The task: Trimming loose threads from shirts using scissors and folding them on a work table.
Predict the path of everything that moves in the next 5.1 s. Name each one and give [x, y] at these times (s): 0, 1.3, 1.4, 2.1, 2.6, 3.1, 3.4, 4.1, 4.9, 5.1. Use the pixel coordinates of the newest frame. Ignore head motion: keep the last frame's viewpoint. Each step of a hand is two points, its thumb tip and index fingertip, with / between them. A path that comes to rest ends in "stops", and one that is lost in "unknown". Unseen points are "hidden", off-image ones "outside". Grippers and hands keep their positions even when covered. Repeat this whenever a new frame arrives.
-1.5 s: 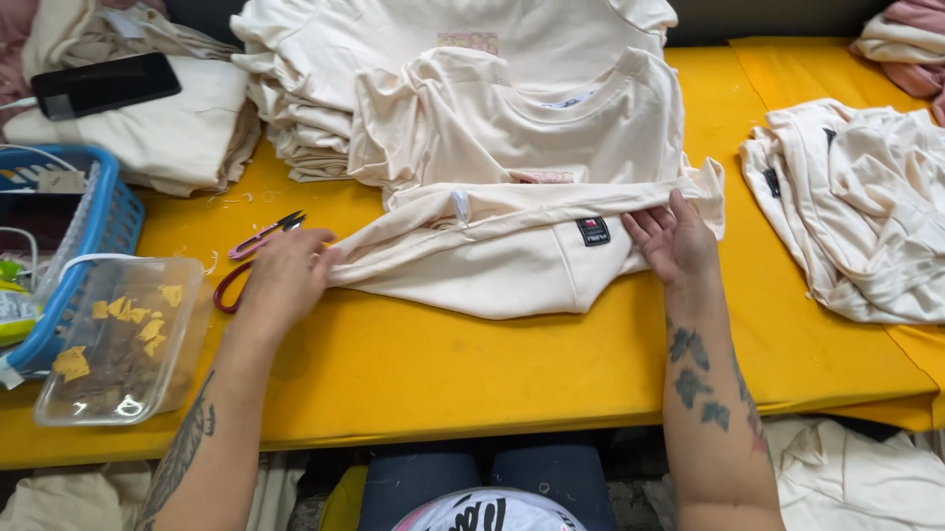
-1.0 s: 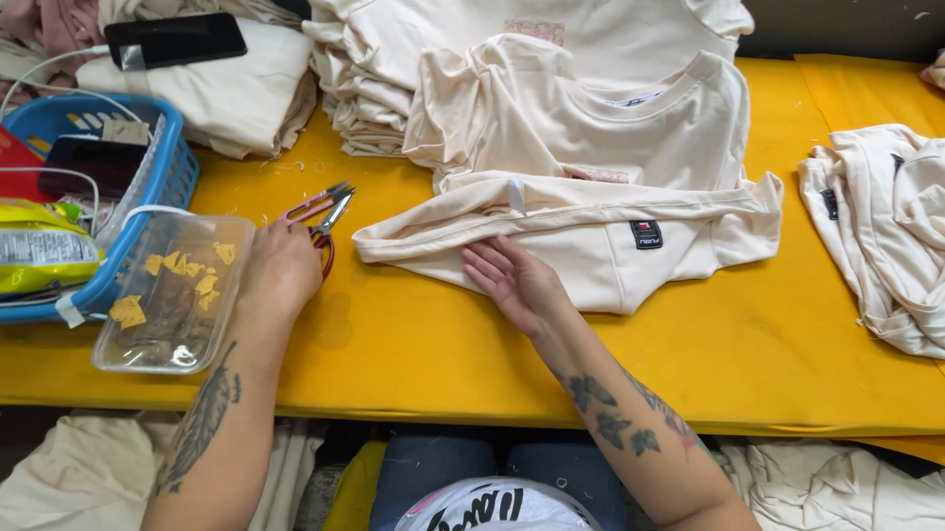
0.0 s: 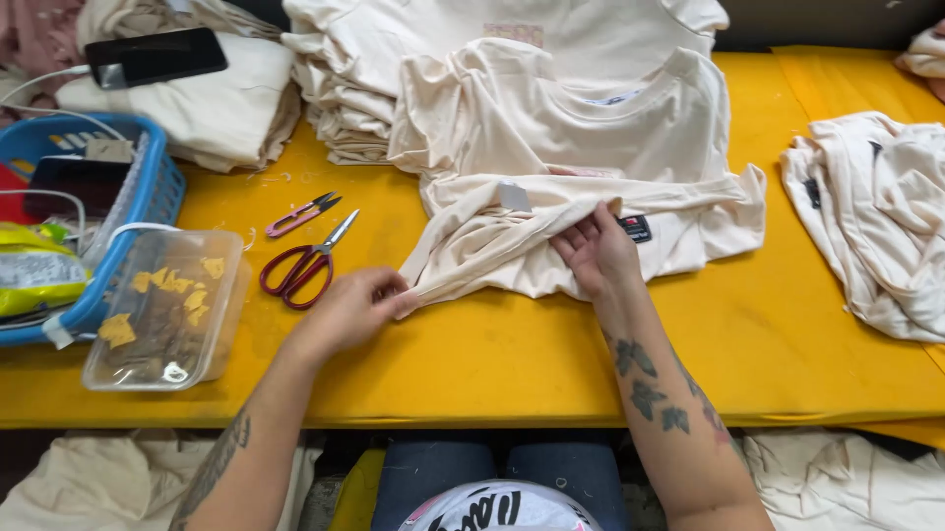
red-handled scissors: [314, 257] [423, 272] [417, 271] [436, 267] [438, 265] [435, 265] [440, 260] [461, 252] [468, 246] [474, 242]
left hand: [402, 293]/[399, 284] [406, 302]/[409, 269] [401, 303]/[406, 263] [410, 297]/[421, 255] [409, 292]/[422, 255] [407, 294]/[417, 260] [416, 290]/[424, 248] [433, 281]/[440, 248] [442, 275]/[450, 237] [448, 271]/[456, 234]
right hand: [604, 197]/[584, 203] [489, 256]/[496, 237] [487, 256]/[494, 238] [483, 261]/[490, 245] [485, 261]/[489, 245] [510, 242]/[515, 232] [506, 244]/[513, 231] [503, 246]/[512, 232] [521, 237]/[529, 220] [519, 238]/[528, 222]

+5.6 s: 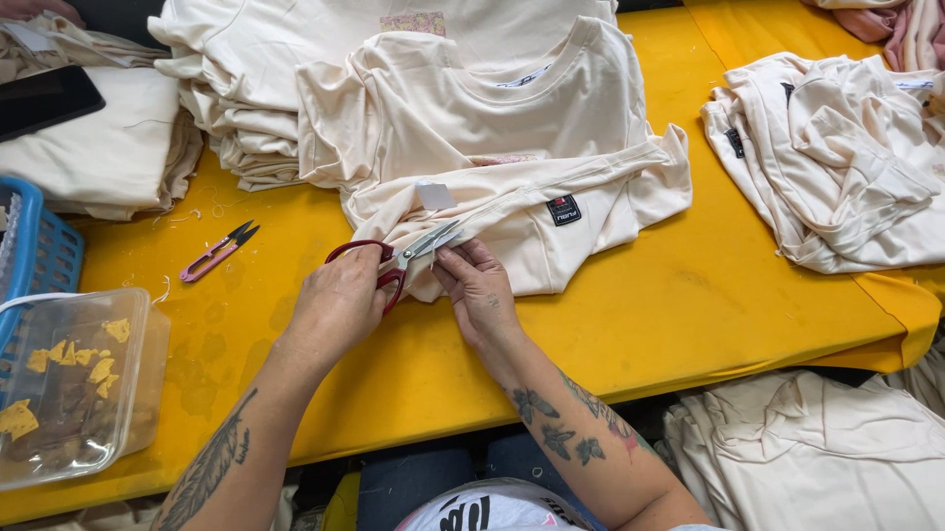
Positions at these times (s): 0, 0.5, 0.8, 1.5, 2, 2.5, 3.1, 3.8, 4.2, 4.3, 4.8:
red-handled scissors: [396, 258] [387, 267] [374, 281] [379, 267] [388, 259] [387, 261] [396, 253] [400, 255] [396, 256] [402, 253] [418, 247]
left hand: [374, 292]/[377, 258] [366, 300]/[369, 267] [363, 311]/[361, 278] [356, 303]/[361, 260] [365, 293]/[374, 255] [360, 292]/[370, 268] [369, 285]/[380, 248] [373, 289]/[382, 259] [364, 288]/[377, 252] [369, 286]/[382, 249] [392, 275]/[400, 245]
right hand: [438, 251]/[447, 231] [471, 225]/[478, 208] [472, 228]/[474, 215] [444, 249]/[455, 229] [441, 254]/[452, 231] [443, 252]/[453, 234] [461, 237]/[469, 223] [466, 233]/[472, 220] [473, 230]/[480, 220] stops

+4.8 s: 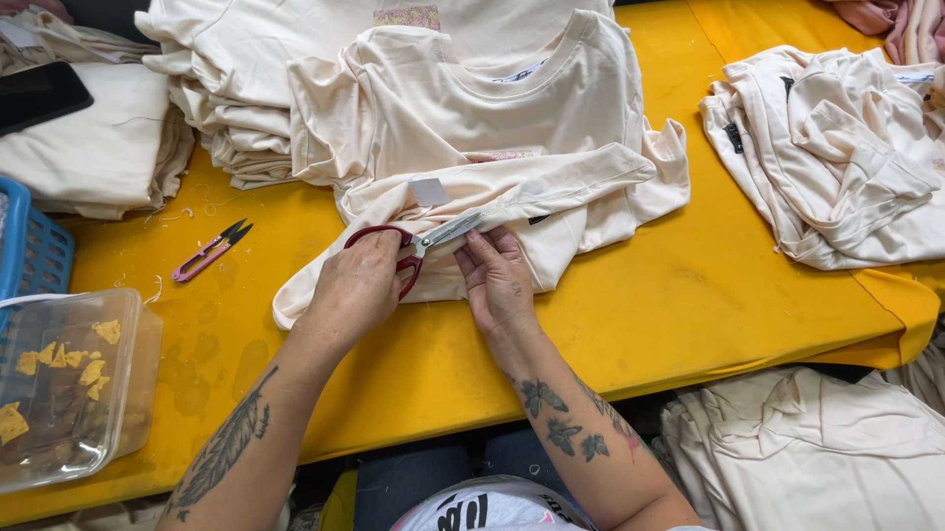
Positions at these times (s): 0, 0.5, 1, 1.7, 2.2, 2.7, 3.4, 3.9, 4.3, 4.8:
cream FUBU T-shirt: [486, 170] [486, 171] [486, 172] [485, 172] [485, 169] [484, 168] [471, 189] [465, 191] [455, 190] [452, 185]
red-handled scissors: [413, 246] [412, 246] [414, 243] [417, 243] [408, 236] [368, 240] [194, 307] [243, 312] [251, 323] [248, 321]
left hand: [387, 276]/[394, 244] [398, 272]/[395, 247] [387, 274]/[396, 235] [388, 267]/[399, 238] [401, 269]/[399, 234] [363, 271]/[356, 250] [225, 337]/[220, 314] [257, 338]/[250, 322] [263, 344]/[253, 326] [258, 348]/[251, 325]
right hand: [467, 232]/[479, 218] [492, 221]/[492, 216] [481, 224]/[487, 211] [473, 225]/[483, 213] [451, 234]/[465, 218] [492, 214]/[483, 214] [609, 198]/[589, 178] [573, 211]/[567, 206] [452, 248]/[478, 223] [405, 370]/[411, 364]

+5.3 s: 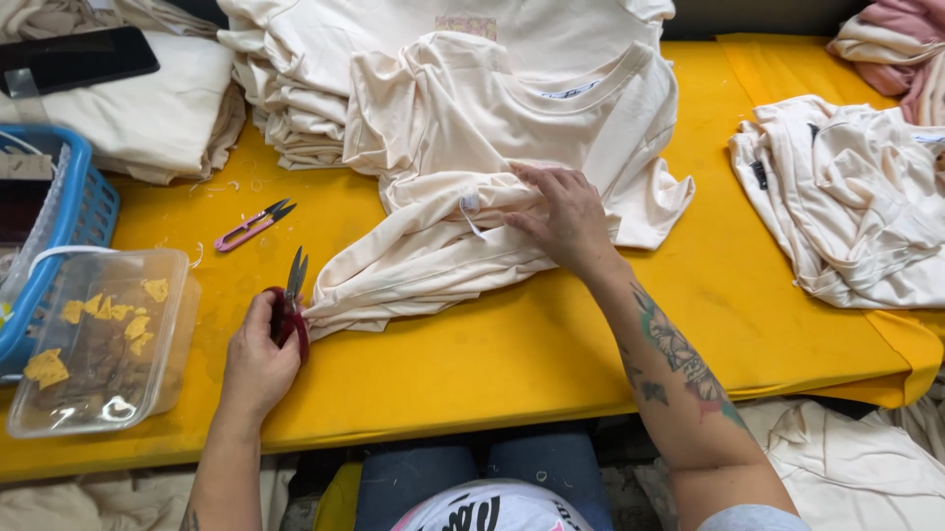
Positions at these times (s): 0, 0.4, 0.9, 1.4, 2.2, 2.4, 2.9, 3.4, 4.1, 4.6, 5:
cream FUBU T-shirt: [502, 192] [507, 198] [509, 209] [518, 191] [514, 193] [508, 194] [523, 183] stops
red-handled scissors: [291, 302] [280, 331] [427, 339] [234, 278] [253, 259] [341, 235] [533, 221] [536, 219] [545, 215] [555, 211] [556, 211]
left hand: [301, 327]/[291, 306] [316, 331]/[296, 307] [411, 356]/[417, 320] [269, 307]/[255, 294] [271, 285]/[252, 269] [349, 265]/[338, 243] [504, 248]/[517, 218] [510, 243]/[520, 217] [517, 237]/[523, 217] [527, 233]/[531, 213] [531, 229]/[535, 212]
right hand: [499, 214]/[516, 177] [521, 310]/[530, 292] [515, 195]/[515, 176] [660, 201]/[660, 196] [610, 193]/[600, 195] [588, 209]/[590, 200] [584, 208]/[588, 200] [595, 201]/[601, 196] [607, 195]/[611, 193] [607, 197]/[610, 195] [617, 192]/[622, 188]

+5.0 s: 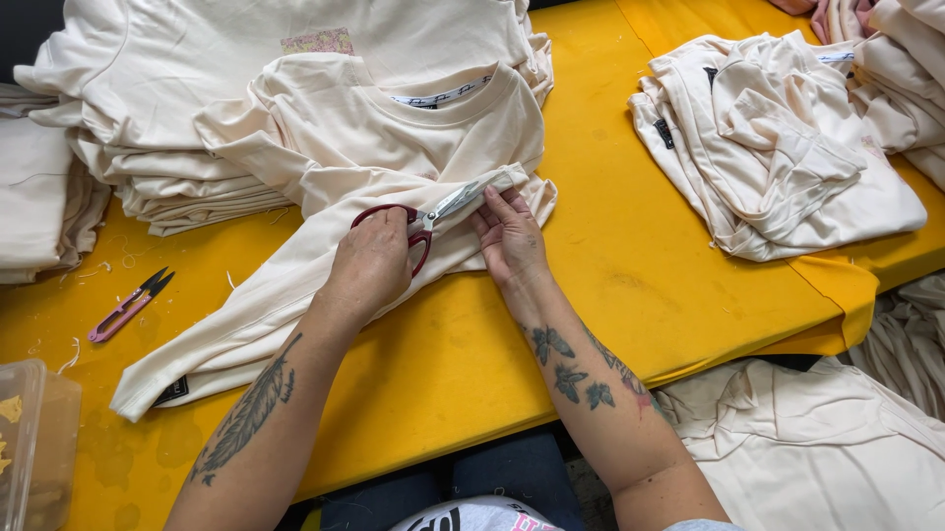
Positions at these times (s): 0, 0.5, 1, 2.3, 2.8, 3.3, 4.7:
red-handled scissors: [422, 223] [434, 215] [437, 213] [451, 209] [450, 211] [436, 190] [319, 242]
left hand: [397, 248]/[401, 227] [403, 243]/[407, 224] [414, 239]/[416, 218] [424, 238]/[421, 222] [428, 243]/[424, 224] [430, 227]/[426, 203] [322, 257]/[310, 238]
right hand: [487, 186]/[493, 180] [487, 186]/[495, 180] [494, 182]/[503, 172] [486, 185]/[498, 175] [484, 187]/[497, 176] [482, 190]/[491, 171] [465, 192]/[460, 181]

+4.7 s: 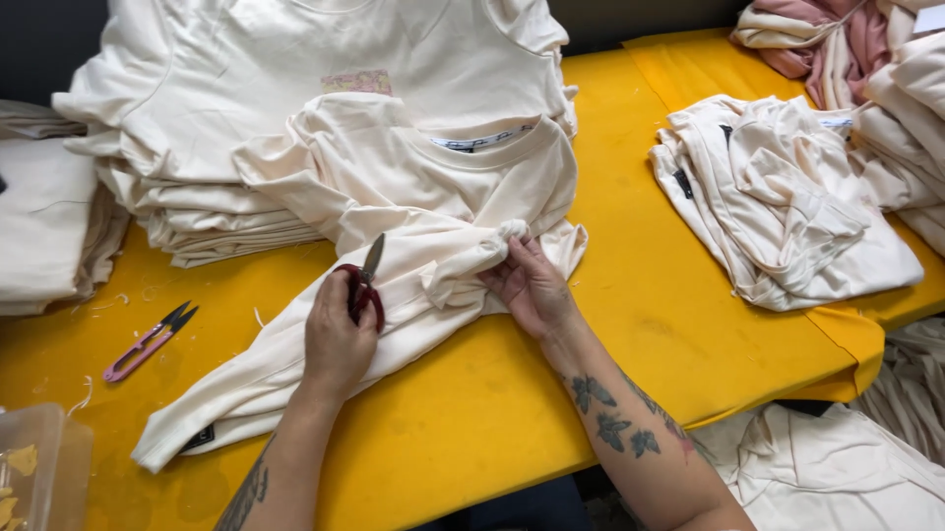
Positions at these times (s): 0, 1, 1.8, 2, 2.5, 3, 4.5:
cream FUBU T-shirt: [421, 232] [431, 232] [432, 299] [416, 305] [402, 296] [407, 290] [409, 291]
red-handled scissors: [365, 282] [362, 275] [385, 439] [307, 444] [303, 450] [313, 448] [328, 446]
left hand: [367, 297]/[358, 279] [366, 294]/[362, 275] [406, 445]/[384, 427] [321, 457]/[303, 442] [285, 501]/[283, 448] [283, 499]/[294, 445] [295, 495]/[308, 447]
right hand: [514, 237]/[509, 226] [514, 242]/[513, 234] [526, 340]/[507, 333] [464, 350]/[467, 306] [375, 414]/[384, 374] [383, 427]/[392, 388] [390, 414]/[392, 391]

